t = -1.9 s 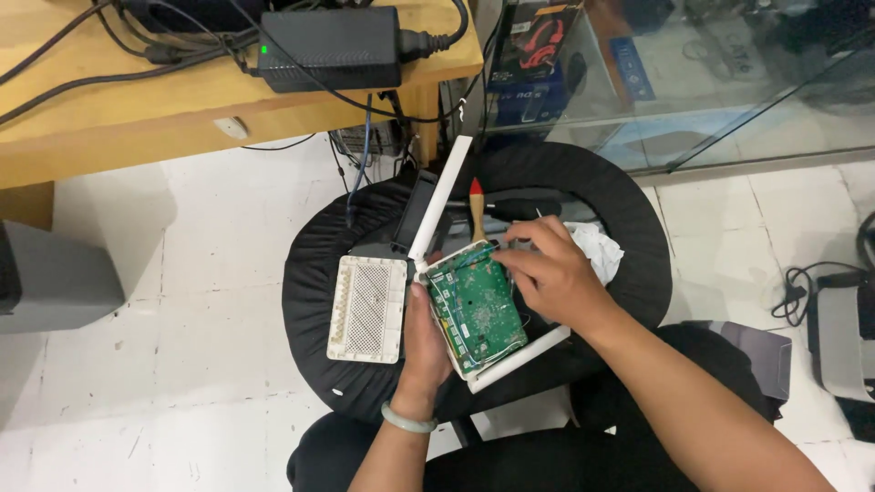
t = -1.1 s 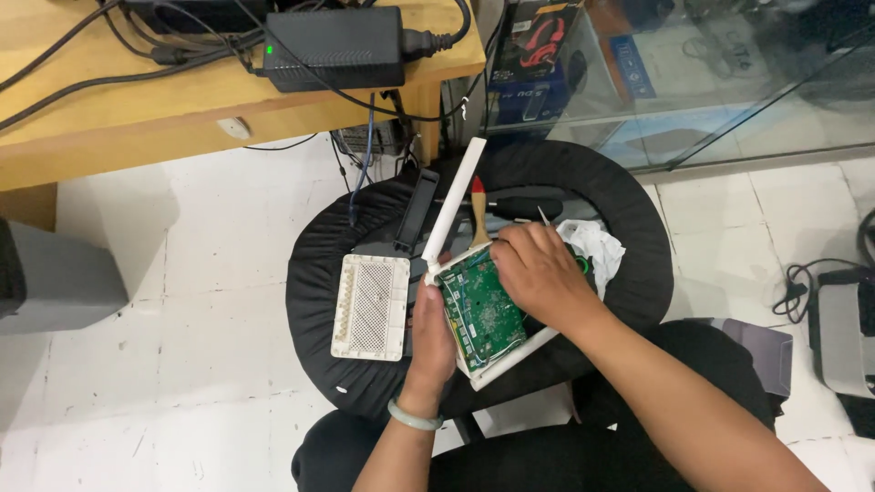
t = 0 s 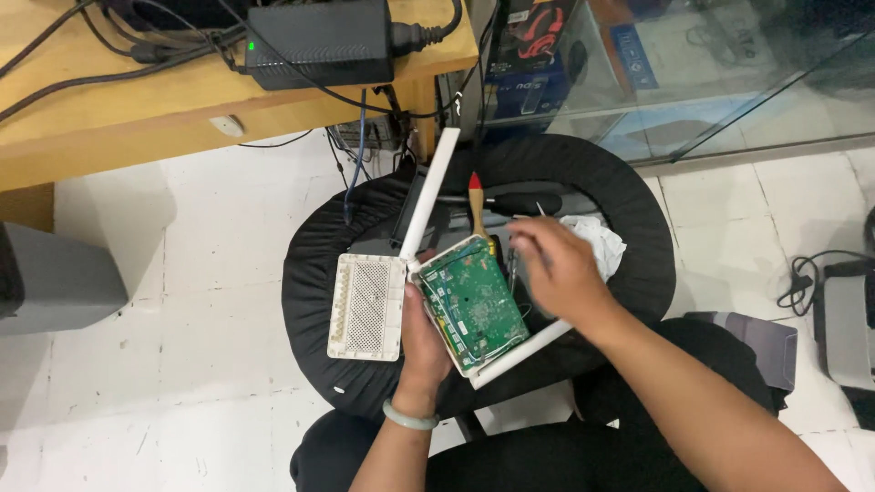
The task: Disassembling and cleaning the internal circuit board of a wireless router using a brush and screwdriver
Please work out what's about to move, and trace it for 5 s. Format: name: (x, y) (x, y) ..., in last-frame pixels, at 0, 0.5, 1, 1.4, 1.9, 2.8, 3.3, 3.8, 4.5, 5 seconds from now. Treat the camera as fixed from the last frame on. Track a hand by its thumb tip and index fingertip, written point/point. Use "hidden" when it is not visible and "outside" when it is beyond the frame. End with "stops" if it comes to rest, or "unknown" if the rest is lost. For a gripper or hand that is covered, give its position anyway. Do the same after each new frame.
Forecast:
white router housing with antennas: (470, 306) (463, 297) (472, 280) (409, 275) (429, 278) (384, 271) (394, 274) (427, 281) (436, 283) (436, 284)
green circuit board: (473, 305) (469, 299) (447, 331) (363, 340) (386, 335) (348, 335) (357, 337) (408, 322) (415, 341) (413, 345)
blue fiber connector with white lead: hidden hidden hidden hidden hidden hidden hidden (542, 244) (503, 279) (489, 271)
left hand: (407, 284)/(428, 253) (400, 292)/(412, 254) (403, 287)/(410, 255) (396, 283)/(408, 253) (362, 294)/(377, 270) (345, 304)/(364, 280) (347, 276)/(370, 248) (341, 285)/(376, 253) stops
right hand: (520, 241)/(509, 231) (495, 289)/(497, 271) (445, 363)/(450, 362) (627, 193)/(621, 187) (525, 215)/(521, 206) (487, 293)/(479, 287) (485, 279)/(465, 260) (516, 270)/(516, 265) (512, 281)/(506, 274) (508, 277)/(502, 274)

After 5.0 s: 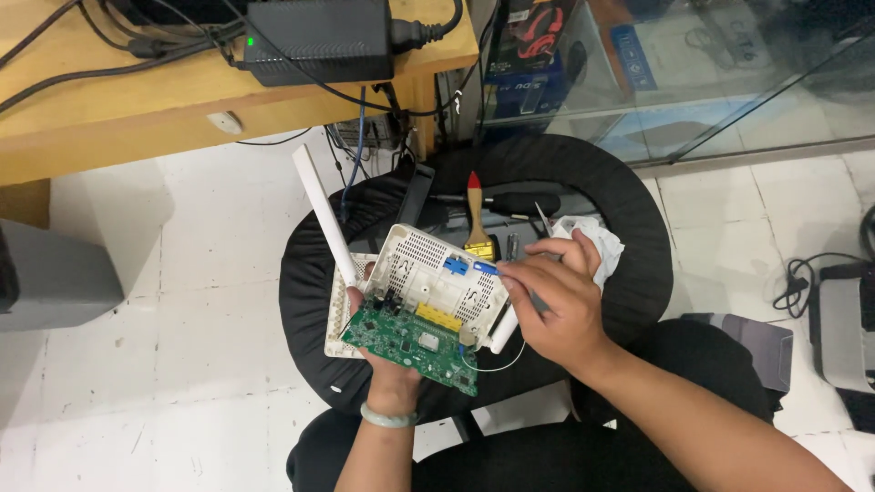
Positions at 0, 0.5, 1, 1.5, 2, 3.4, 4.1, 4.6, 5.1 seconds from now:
green circuit board: (412, 343) (411, 345) (412, 344) (414, 345) (421, 343) (431, 344) (438, 342) (419, 340) (421, 335)
blue fiber connector with white lead: (487, 269) (489, 284) (499, 301) (486, 276) (478, 274) (477, 275) (484, 273) (478, 271) (463, 262)
left hand: (347, 282)/(378, 255) (347, 281)/(377, 257) (349, 284)/(376, 264) (351, 288)/(375, 272) (352, 289)/(374, 274) (365, 288)/(385, 273) (374, 287)/(394, 273) (363, 285)/(385, 272) (350, 288)/(369, 269)
right hand: (506, 275)/(500, 273) (492, 293)/(501, 287) (498, 307)/(509, 297) (491, 279)/(500, 278) (486, 280)/(494, 283) (479, 280)/(491, 281) (483, 274)/(498, 282) (571, 234)/(556, 231) (509, 294)/(513, 285)

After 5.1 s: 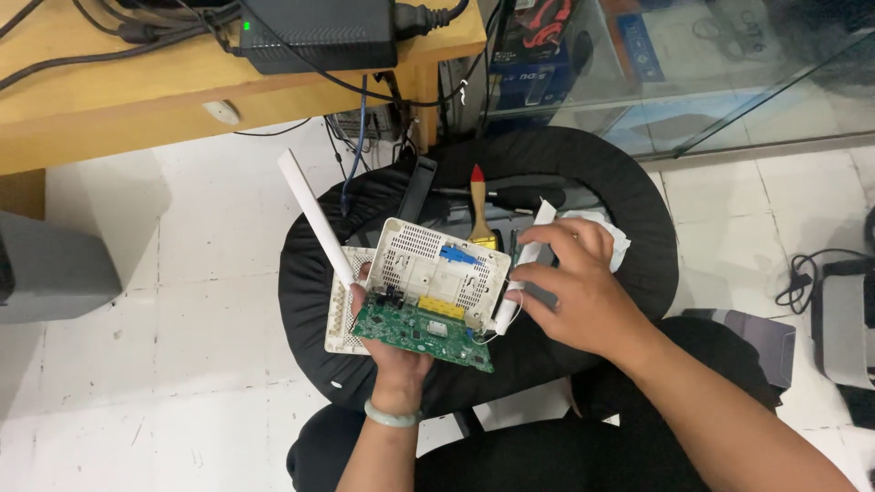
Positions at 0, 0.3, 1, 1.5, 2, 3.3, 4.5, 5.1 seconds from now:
white router housing with antennas: (436, 273) (440, 274) (441, 275) (442, 276) (444, 280) (440, 284) (395, 279) (419, 257)
green circuit board: (422, 331) (426, 334) (428, 335) (432, 335) (436, 339) (428, 351) (381, 351) (431, 317)
clear-handled screwdriver: (517, 249) (517, 249) (517, 249) (517, 249) (517, 249) (517, 249) (510, 267) (590, 198)
blue fiber connector with white lead: (466, 257) (470, 259) (471, 261) (473, 261) (480, 265) (479, 272) (426, 264) (443, 231)
left hand: (351, 282)/(370, 263) (353, 282)/(369, 269) (354, 285)/(370, 271) (355, 284)/(370, 269) (361, 285)/(380, 268) (362, 290)/(385, 274) (367, 269)/(392, 245) (355, 283)/(385, 256)
right hand: (514, 290)/(518, 281) (518, 266)/(519, 261) (521, 273)/(511, 268) (490, 302)/(478, 290) (489, 286)/(493, 287) (485, 290)/(475, 287) (513, 249)/(531, 253) (617, 178)/(596, 186)

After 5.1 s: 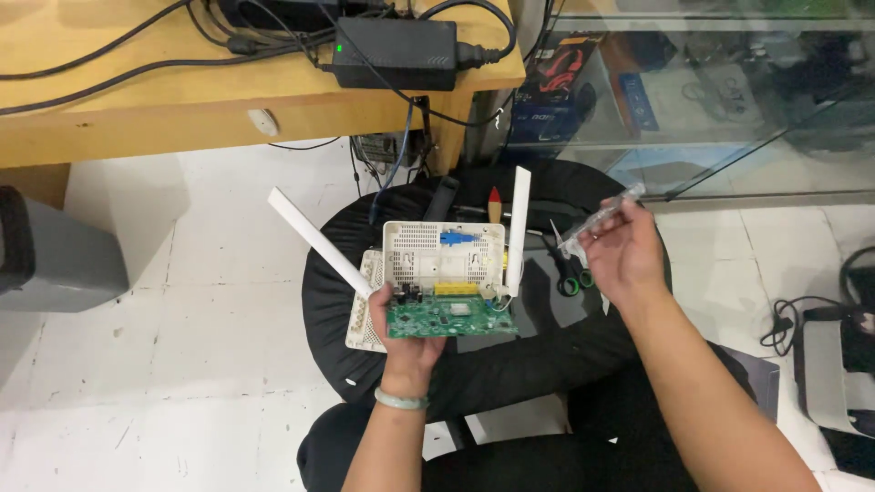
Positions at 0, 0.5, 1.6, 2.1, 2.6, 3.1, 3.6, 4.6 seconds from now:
white router housing with antennas: (443, 260) (480, 274) (487, 274) (488, 273) (472, 271) (445, 261) (439, 256) (462, 262)
green circuit board: (450, 316) (476, 338) (480, 337) (482, 336) (467, 330) (445, 314) (448, 303) (463, 279)
clear-handled screwdriver: (599, 217) (524, 286) (502, 292) (505, 290) (656, 214) (536, 280) hidden hidden
blue fiber connector with white lead: (466, 238) (505, 261) (512, 262) (512, 261) (493, 254) (466, 239) (460, 235) (485, 246)
left hand: (384, 278)/(411, 257) (418, 286)/(445, 270) (408, 266)/(474, 262) (415, 265)/(480, 262) (405, 280)/(435, 256) (375, 275)/(416, 254) (371, 270)/(403, 245) (396, 266)/(422, 245)
right hand: (623, 201)/(604, 207) (534, 288)/(528, 279) (515, 294)/(507, 285) (517, 292)/(509, 280) (682, 208)/(673, 221) (540, 273)/(547, 278) (511, 302)/(496, 275) (512, 273)/(511, 263)

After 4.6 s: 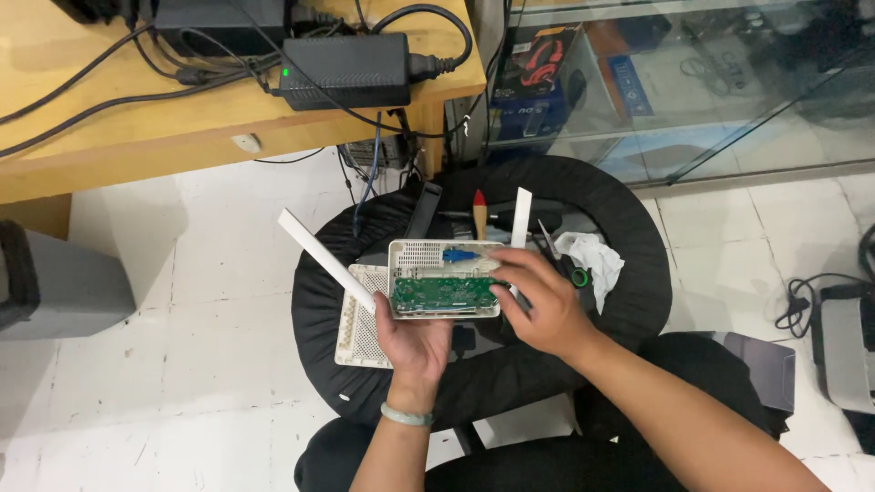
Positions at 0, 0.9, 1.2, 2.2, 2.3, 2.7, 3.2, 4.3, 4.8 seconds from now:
white router housing with antennas: (446, 273) (463, 284) (462, 285) (469, 284) (468, 284) (465, 285) (464, 287) (469, 314) (469, 316)
green circuit board: (444, 292) (461, 283) (461, 283) (470, 283) (470, 283) (465, 284) (464, 285) (469, 312) (469, 314)
left hand: (376, 283)/(405, 258) (397, 285)/(424, 265) (394, 285)/(422, 264) (398, 282)/(431, 259) (397, 281)/(432, 258) (392, 285)/(426, 264) (394, 284)/(425, 264) (468, 298)/(426, 265) (473, 304)/(428, 266)
right hand: (492, 285)/(490, 275) (502, 269)/(497, 257) (504, 266)/(498, 256) (521, 267)/(513, 258) (522, 266)/(512, 256) (511, 267)/(506, 260) (509, 270)/(516, 237) (490, 304)/(489, 283) (490, 303)/(485, 276)

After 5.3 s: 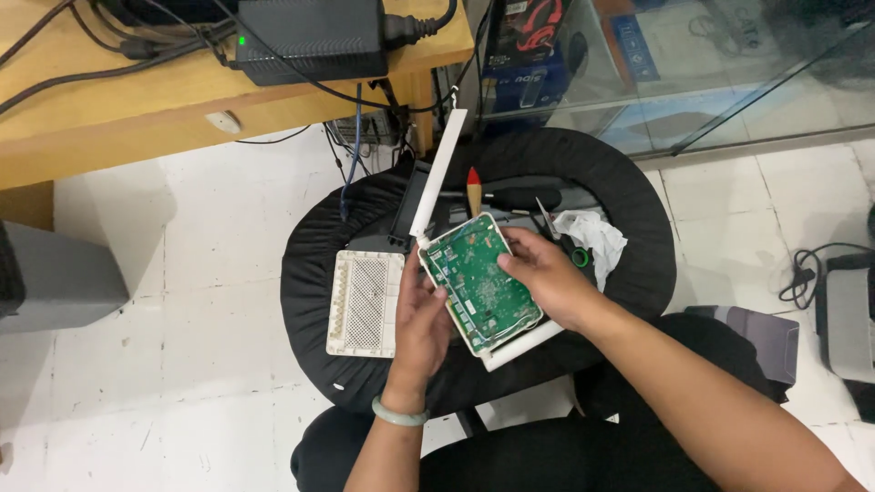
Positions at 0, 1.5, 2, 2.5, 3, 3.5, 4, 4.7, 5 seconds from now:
white router housing with antennas: (480, 284) (477, 274) (481, 273) (470, 270) (473, 273) (461, 279) (464, 283) (481, 293) (510, 310)
green circuit board: (481, 282) (481, 269) (488, 267) (471, 266) (474, 270) (461, 277) (464, 281) (481, 293) (510, 310)
left hand: (443, 288)/(419, 244) (456, 295)/(425, 248) (461, 305)/(426, 242) (449, 302)/(406, 251) (431, 300)/(419, 255) (450, 281)/(416, 259) (443, 280)/(420, 256) (453, 290)/(433, 259) (436, 300)/(466, 272)
right hand: (496, 258)/(489, 231) (482, 292)/(494, 241) (498, 269)/(507, 242) (502, 260)/(501, 236) (504, 275)/(503, 245) (493, 281)/(490, 256) (494, 283)/(492, 250) (498, 277)/(488, 248) (512, 276)/(498, 245)

